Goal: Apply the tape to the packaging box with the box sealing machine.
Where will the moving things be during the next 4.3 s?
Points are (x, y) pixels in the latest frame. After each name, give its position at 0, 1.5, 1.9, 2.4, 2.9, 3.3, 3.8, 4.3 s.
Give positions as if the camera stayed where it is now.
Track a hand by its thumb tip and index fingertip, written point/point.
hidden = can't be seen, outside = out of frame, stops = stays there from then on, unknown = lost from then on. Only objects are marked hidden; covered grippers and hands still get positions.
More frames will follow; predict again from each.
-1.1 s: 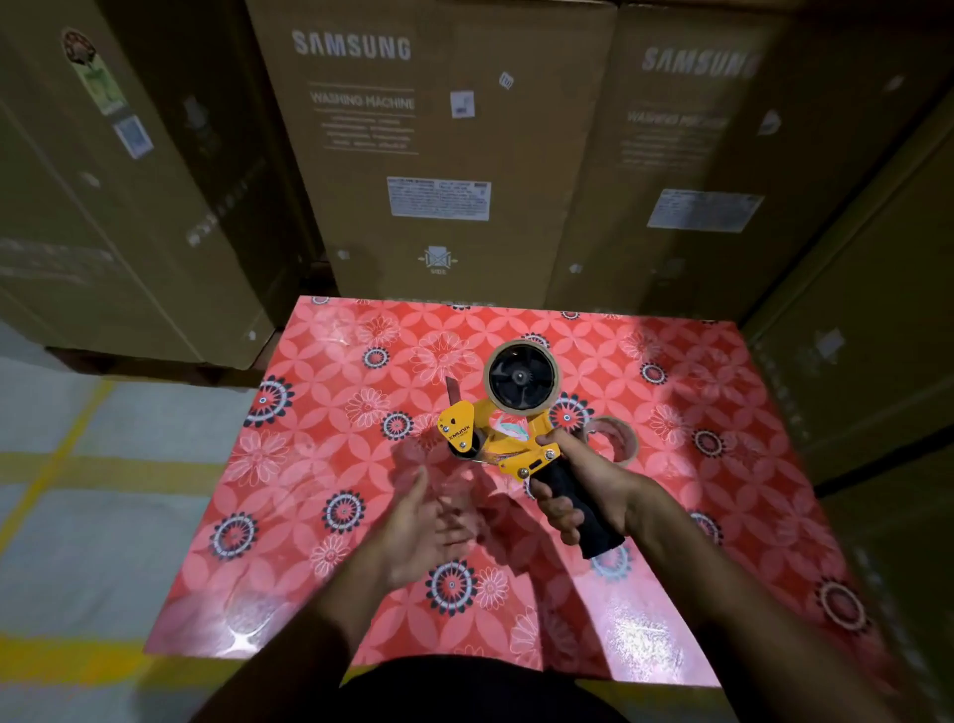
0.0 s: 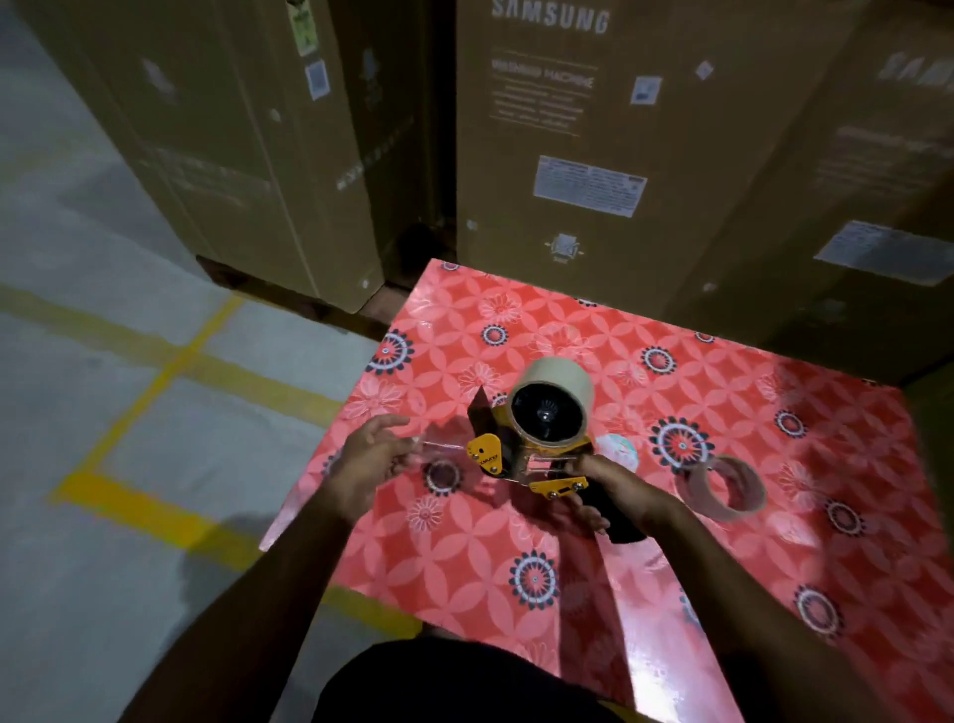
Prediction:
yellow and black tape dispenser with tape roll: (543, 452) (528, 446) (571, 460) (638, 484) (640, 484) (588, 495) (622, 419) (638, 466)
left hand: (417, 446)/(410, 425) (444, 476)/(427, 430) (474, 489)/(453, 440) (521, 509)/(492, 449) (541, 535)/(520, 463) (516, 541)/(494, 456) stops
right hand: (559, 467)/(572, 496) (547, 455)/(547, 480) (593, 472)/(599, 507) (656, 493)/(664, 527) (665, 510)/(662, 496) (616, 530)/(636, 466) (625, 456)/(672, 425) (633, 480)/(606, 505)

